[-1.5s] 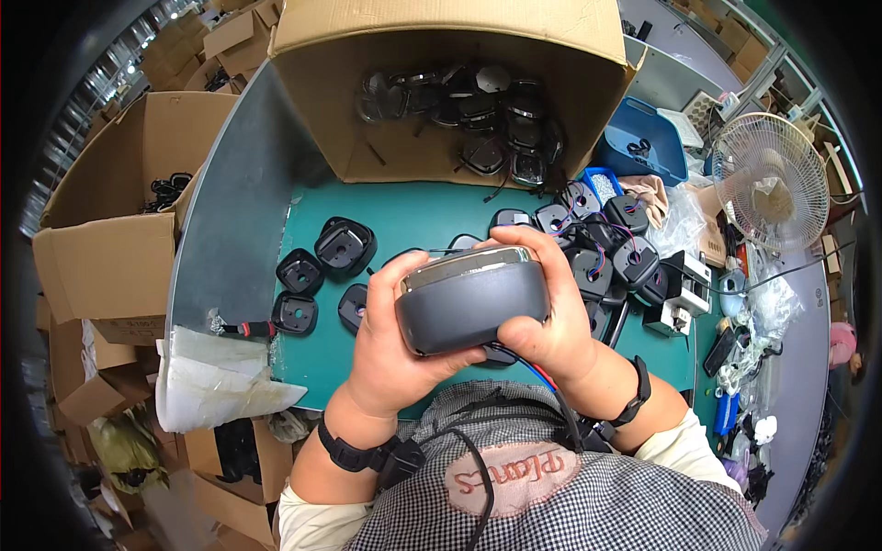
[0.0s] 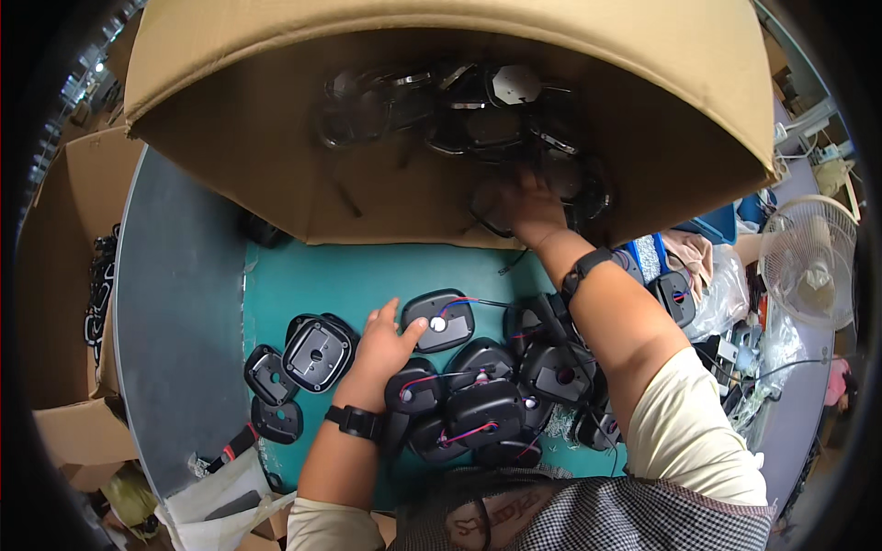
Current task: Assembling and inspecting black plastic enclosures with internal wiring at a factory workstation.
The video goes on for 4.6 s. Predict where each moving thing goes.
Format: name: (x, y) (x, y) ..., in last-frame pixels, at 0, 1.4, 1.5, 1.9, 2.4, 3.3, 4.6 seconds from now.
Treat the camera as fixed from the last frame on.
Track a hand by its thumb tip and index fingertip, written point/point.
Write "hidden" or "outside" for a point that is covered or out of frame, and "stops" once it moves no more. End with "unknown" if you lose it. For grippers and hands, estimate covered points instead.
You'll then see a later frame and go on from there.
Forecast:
black plastic housing shell: (318, 354) (312, 360) (317, 353) (338, 353) (368, 333) (388, 329) (414, 396)
silver lamp module with wires: (496, 207) (358, 316) (350, 320) (366, 316) (361, 316) (353, 317) (412, 338)
left hand: (422, 322)/(392, 303) (314, 398)/(309, 379) (323, 395)/(319, 379) (295, 373)/(315, 357) (333, 344)/(345, 332) (365, 331)/(373, 321) (366, 423)/(364, 361)
right hand: (512, 203)/(504, 182) (392, 350)/(386, 344) (390, 366)/(382, 358) (388, 314)/(379, 318) (411, 302)/(401, 304) (392, 349)/(385, 336) (468, 350)/(402, 345)

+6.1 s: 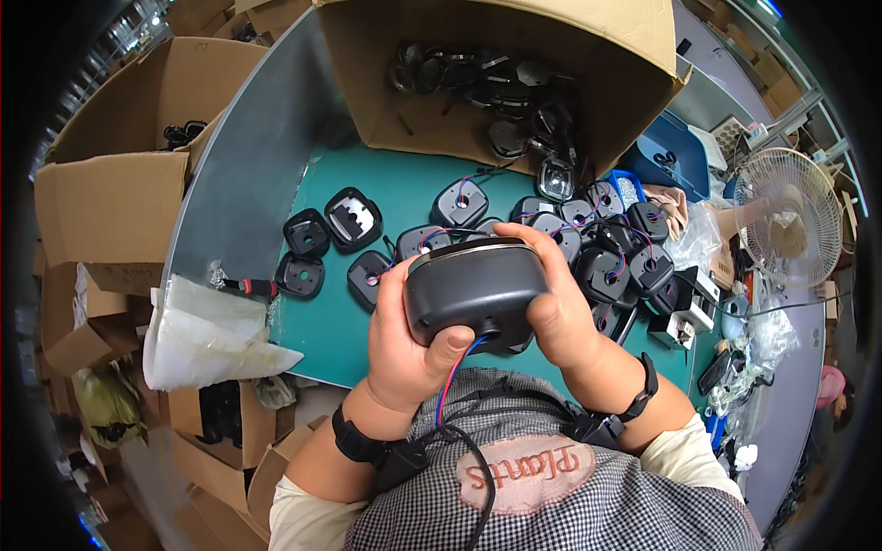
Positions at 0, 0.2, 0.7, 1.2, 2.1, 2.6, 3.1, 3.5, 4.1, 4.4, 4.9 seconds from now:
black plastic housing shell: (475, 295) (479, 292) (485, 295) (476, 263) (460, 263) (409, 206) (405, 195) stops
silver lamp module with wires: (471, 248) (470, 245) (480, 249) (471, 227) hidden hidden hidden hidden hidden hidden hidden
black plastic housing shell: (353, 218) (353, 218) (353, 218) (353, 218) (353, 218) (353, 218) (353, 218) (353, 218) (350, 217) (342, 218) (375, 178)
silver lamp module with wires: (506, 138) (506, 138) (506, 138) (506, 138) (506, 138) (506, 138) (509, 140) (503, 177) (495, 170) (496, 171) (506, 172)
left hand: (473, 340)/(423, 256) (488, 341)/(424, 255) (499, 349)/(437, 239) (494, 305)/(428, 213) (454, 267)/(433, 237) (405, 195)/(380, 187) (390, 187)/(379, 168) (334, 210)/(325, 204) (373, 228)/(349, 213) (367, 226)/(357, 224) (340, 174)/(356, 175)
right hand: (545, 285)/(502, 230) (513, 313)/(504, 229) (511, 327)/(512, 222) (489, 276)/(502, 208) (472, 282)/(490, 244) (552, 175)/(559, 168) (526, 150)/(519, 145) (513, 205)/(521, 205) (508, 196)/(505, 194) (509, 195)/(504, 197) (522, 176)/(520, 194)

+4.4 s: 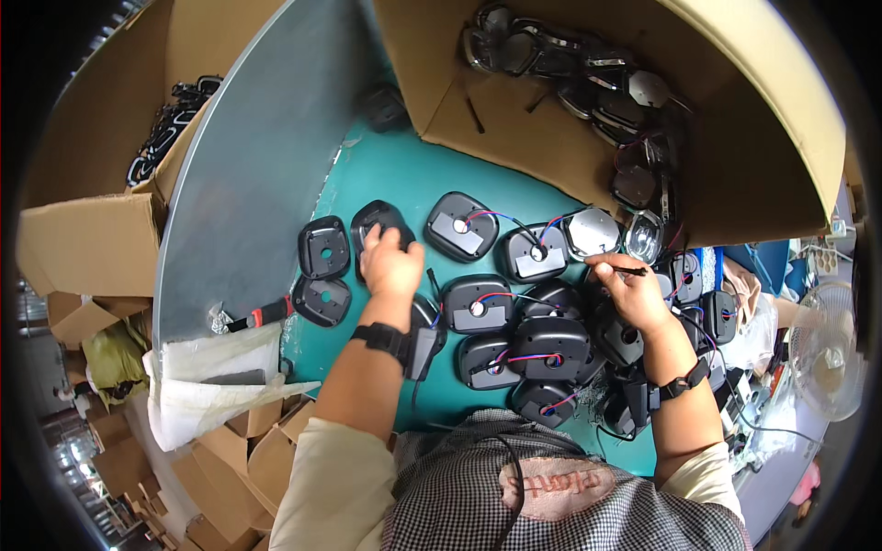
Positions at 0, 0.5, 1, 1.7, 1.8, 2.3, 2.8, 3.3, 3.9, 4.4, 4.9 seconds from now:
black plastic housing shell: (382, 229) (434, 216) (616, 231) (596, 239) (592, 233) (595, 231) (630, 235) (663, 365) outside outside outside
silver lamp module with wires: (593, 233) (605, 235) hidden hidden hidden (590, 207) (643, 199) (692, 321) (632, 492) outside outside
left hand: (413, 245)/(399, 237) (384, 210)/(406, 207) (594, 202)/(603, 214) (596, 227)/(585, 222) (586, 221)/(565, 214) (598, 229)/(575, 217) (620, 255)/(576, 174) (658, 414)/(639, 305) outside outside/(557, 494) outside/(510, 539)
right hand: (599, 268)/(591, 264) (620, 247)/(609, 261) (617, 252)/(612, 240) (622, 248)/(628, 238) (637, 252)/(638, 238) (614, 216)/(605, 221) (675, 224)/(644, 209) (722, 345)/(672, 315) (708, 457)/(638, 443) (674, 522)/(612, 493) outside/(624, 541)

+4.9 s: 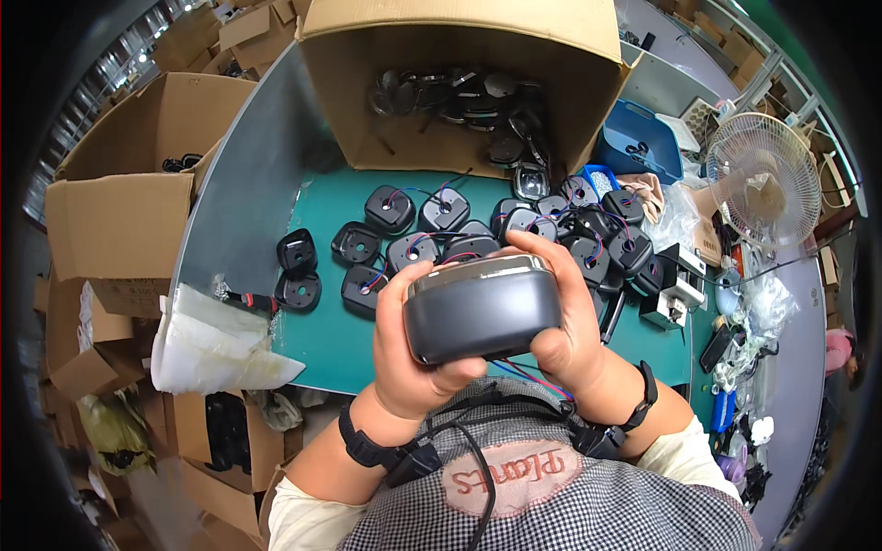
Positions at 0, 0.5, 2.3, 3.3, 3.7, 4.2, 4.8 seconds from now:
black plastic housing shell: (481, 313) (463, 335) (411, 255) stops
silver lamp module with wires: (475, 269) (457, 291) hidden hidden hidden hidden hidden
black plastic housing shell: (356, 244) (356, 244) (356, 244) (399, 179) (482, 170) (481, 182) (478, 190)
silver lamp module with wires: (506, 149) (506, 149) (500, 148) (471, 183) (484, 189) hidden hidden
left hand: (492, 379)/(419, 264) (481, 390)/(404, 294) (339, 239)/(333, 235) (365, 159)/(378, 157) (461, 141)/(469, 149) (463, 155)/(475, 160) (477, 175)/(469, 179)
right hand: (539, 354)/(514, 233) (478, 386)/(493, 266) (527, 156)/(526, 162) (502, 166)/(495, 172) (490, 173)/(487, 174) (514, 163)/(510, 163) (495, 159)/(494, 156)

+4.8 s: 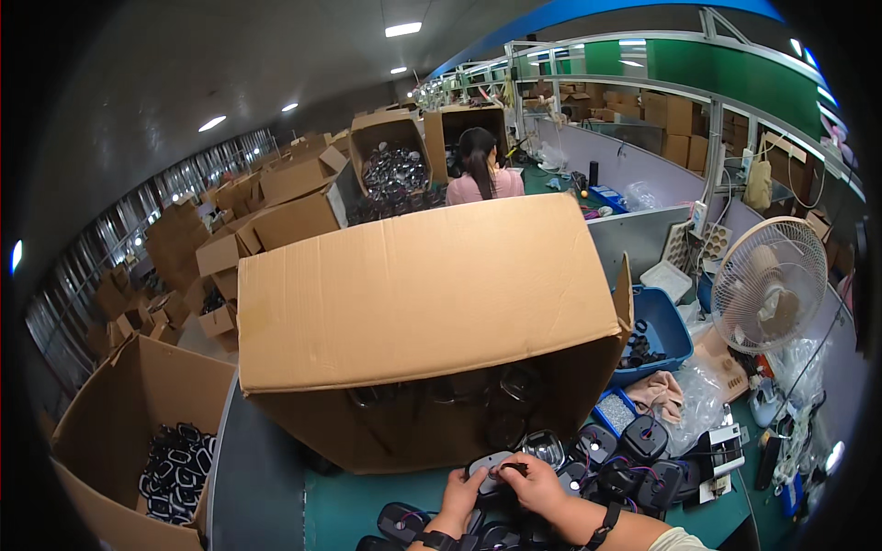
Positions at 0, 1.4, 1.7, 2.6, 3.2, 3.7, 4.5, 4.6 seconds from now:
black plastic housing shell: (489, 471) outside outside outside outside outside (611, 483) (616, 480)
left hand: (485, 470)/(477, 468) outside outside outside outside outside outside/(462, 546) (486, 527)/(473, 513)
right hand: (500, 474)/(498, 469) outside/(572, 543) outside outside unknown

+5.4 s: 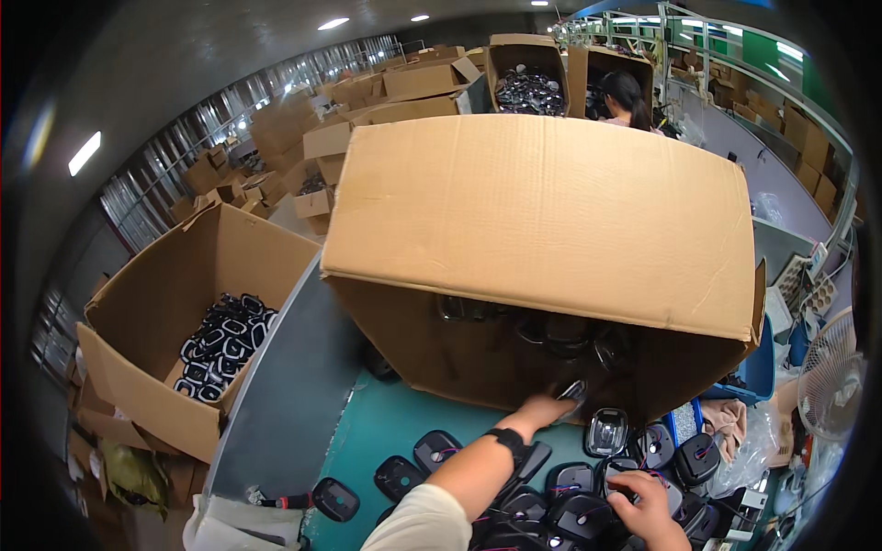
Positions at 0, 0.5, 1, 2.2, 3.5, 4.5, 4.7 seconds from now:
black plastic housing shell: (398, 478) (398, 478) (398, 478) (435, 456) outside outside outside
silver lamp module with wires: (568, 397) (520, 536) (505, 538) (527, 501) outside outside outside
left hand: (572, 406)/(558, 388) outside/(527, 515) (496, 550)/(515, 516) (423, 450)/(431, 458) outside outside outside
right hand: (611, 499)/(612, 483) (577, 492)/(561, 487) (603, 477)/(557, 511) (561, 486)/(559, 479) outside outside outside

